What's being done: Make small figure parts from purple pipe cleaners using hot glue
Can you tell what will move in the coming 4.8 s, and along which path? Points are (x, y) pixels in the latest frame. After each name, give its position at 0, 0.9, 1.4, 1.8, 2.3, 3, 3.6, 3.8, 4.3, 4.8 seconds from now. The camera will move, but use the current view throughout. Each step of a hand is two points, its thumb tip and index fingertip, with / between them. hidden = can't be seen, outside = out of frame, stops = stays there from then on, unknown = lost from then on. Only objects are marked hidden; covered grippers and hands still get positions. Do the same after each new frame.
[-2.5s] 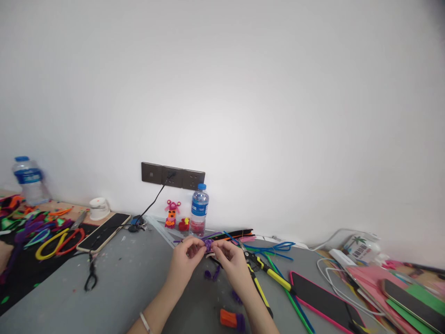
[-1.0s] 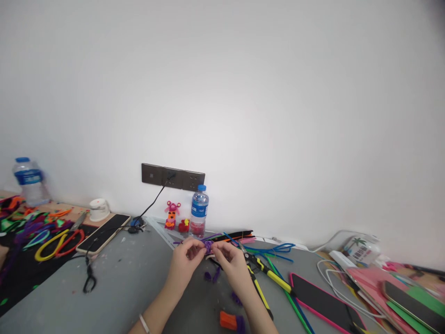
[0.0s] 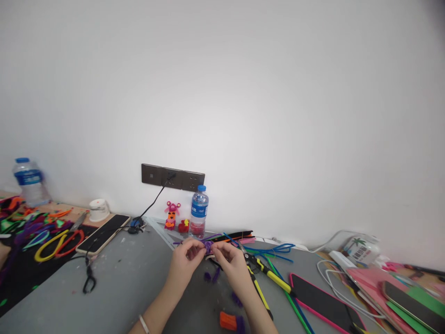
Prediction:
left hand: (204, 249)/(204, 252) (203, 249)/(204, 252) (204, 249)/(203, 252) (202, 247)/(204, 249) (202, 249)/(206, 245) (204, 252)/(207, 243) (206, 252)/(207, 246) (206, 252)/(208, 247) (204, 250)/(208, 244) (204, 252)/(205, 246)

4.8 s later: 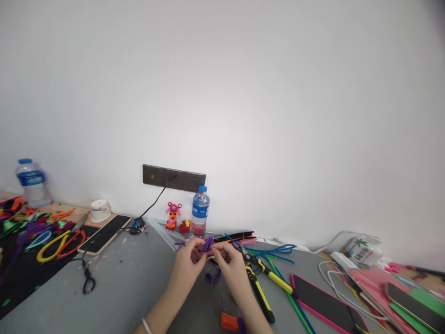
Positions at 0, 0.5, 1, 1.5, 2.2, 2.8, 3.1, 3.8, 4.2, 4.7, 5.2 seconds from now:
folded purple pipe cleaner piece: (208, 245) (208, 245) (214, 249) stops
left hand: (205, 253)/(206, 247) (206, 253)/(206, 248) (215, 258)/(214, 252) (214, 260)/(213, 256) (212, 254)/(210, 255) (208, 244)/(211, 256) (215, 258)/(211, 246) (211, 252)/(209, 249) stops
right hand: (212, 246)/(210, 250) (219, 243)/(216, 246) (223, 247)/(215, 235) (220, 253)/(214, 242) (221, 250)/(215, 242) stops

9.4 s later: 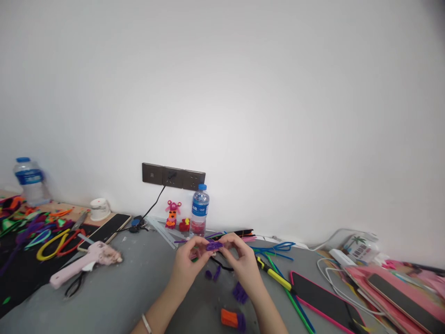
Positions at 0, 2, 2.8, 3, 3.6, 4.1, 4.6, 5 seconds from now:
folded purple pipe cleaner piece: (214, 246) (221, 255) (209, 244) (207, 242) (201, 235) stops
pink hot glue gun: (92, 256) (94, 257) (185, 225) (217, 229) (237, 247) (229, 250) stops
left hand: (209, 250)/(208, 247) (210, 258)/(213, 256) unknown
right hand: (220, 244)/(219, 245) (46, 292)/(73, 269) (178, 250)/(182, 251) (216, 244)/(217, 249) (238, 247)/(223, 260) (231, 250)/(215, 262) (230, 251)/(216, 266) (232, 250)/(219, 265)

